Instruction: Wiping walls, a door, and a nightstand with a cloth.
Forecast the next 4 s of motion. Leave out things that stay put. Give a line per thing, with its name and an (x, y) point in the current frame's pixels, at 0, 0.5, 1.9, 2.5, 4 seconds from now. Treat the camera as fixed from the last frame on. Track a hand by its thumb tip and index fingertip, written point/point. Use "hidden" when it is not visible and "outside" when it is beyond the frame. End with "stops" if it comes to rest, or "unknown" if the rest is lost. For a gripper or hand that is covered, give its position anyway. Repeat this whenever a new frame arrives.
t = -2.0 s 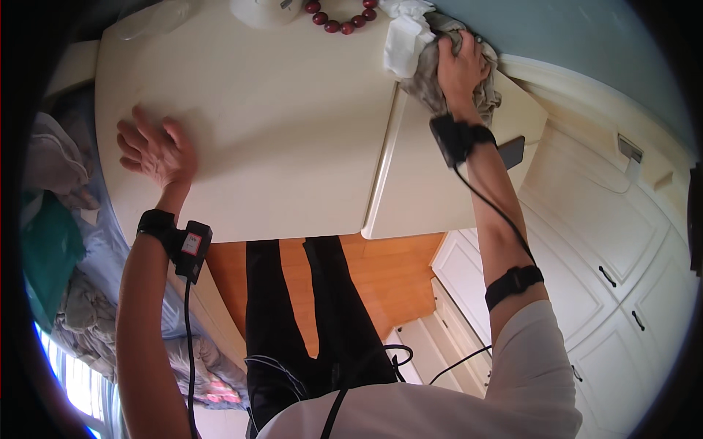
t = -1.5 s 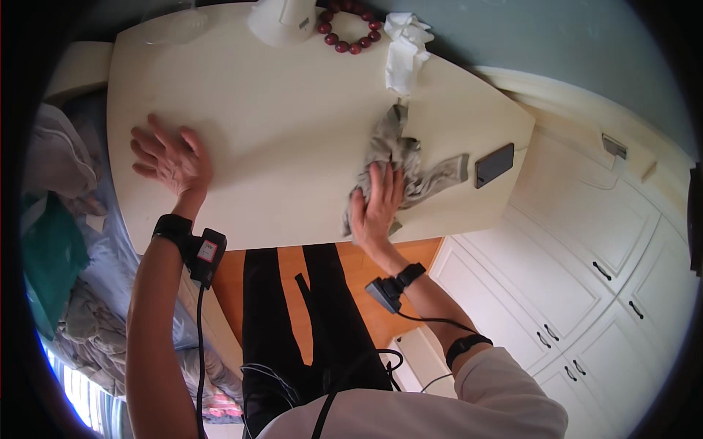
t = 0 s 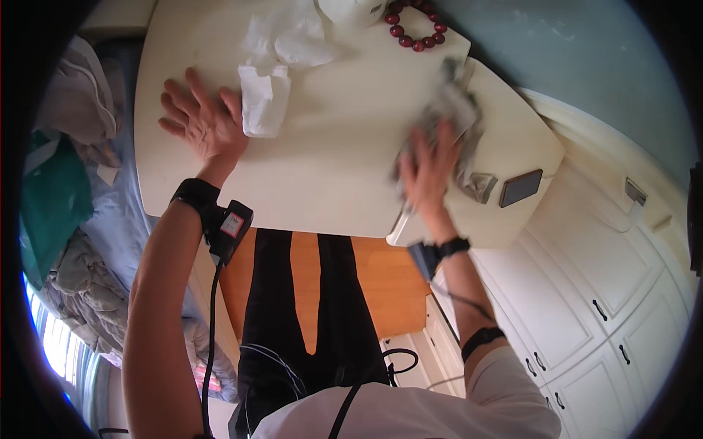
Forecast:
grey cleaning cloth: (448, 130) (444, 166) (351, 259) (277, 342) hidden
left hand: (229, 88)/(193, 67) (236, 85)/(198, 65) (197, 95)/(188, 69) (250, 316)/(247, 304) (423, 314)/(421, 310)
right hand: (403, 156)/(414, 128) (401, 184)/(419, 166) (338, 269)/(353, 261) (276, 344)/(283, 339) (255, 327)/(253, 324)

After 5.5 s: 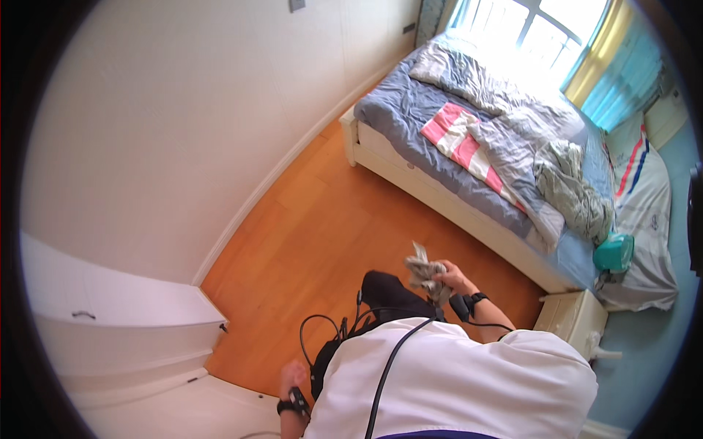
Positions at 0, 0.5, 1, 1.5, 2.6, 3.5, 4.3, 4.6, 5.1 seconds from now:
grey cleaning cloth: (426, 274) (442, 263) (376, 160) (361, 105) (369, 117) (404, 81) (409, 84) (412, 80) (417, 74)
light blue bed sheet: (516, 64) (516, 64) (516, 64) (516, 64) (516, 64) (516, 64) (516, 64) (516, 64) (471, 56)
left hand: (301, 357)/(304, 359) (299, 148)/(312, 143) (240, 83)/(247, 79) (293, 67)/(299, 71) (327, 96)/(326, 100) (348, 83)/(347, 87) (363, 70)/(362, 74) (393, 59)/(392, 62) (443, 48)/(441, 54)
right hand: (439, 279)/(439, 266) (436, 258)/(440, 256) (377, 162)/(383, 159) (369, 98)/(375, 100) (360, 125)/(363, 115) (397, 87)/(399, 81) (398, 88)/(404, 85) (403, 82)/(403, 85) (411, 75)/(417, 74)

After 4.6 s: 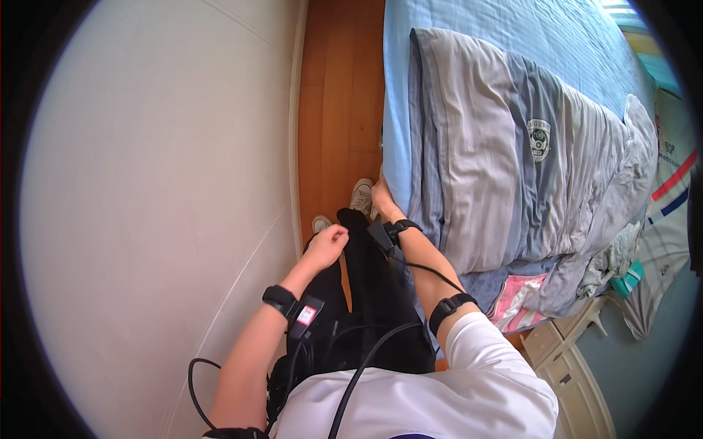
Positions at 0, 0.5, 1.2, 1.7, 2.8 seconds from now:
grey cleaning cloth: (388, 171) (389, 146) (392, 7) outside outside
light blue bed sheet: (527, 38) (497, 13) outside outside outside
left hand: (348, 235)/(348, 231) (475, 120)/(453, 103) (534, 28)/(526, 21) outside outside
right hand: (370, 178)/(368, 169) (388, 180)/(397, 160) (390, 18)/outside (398, 8)/outside outside

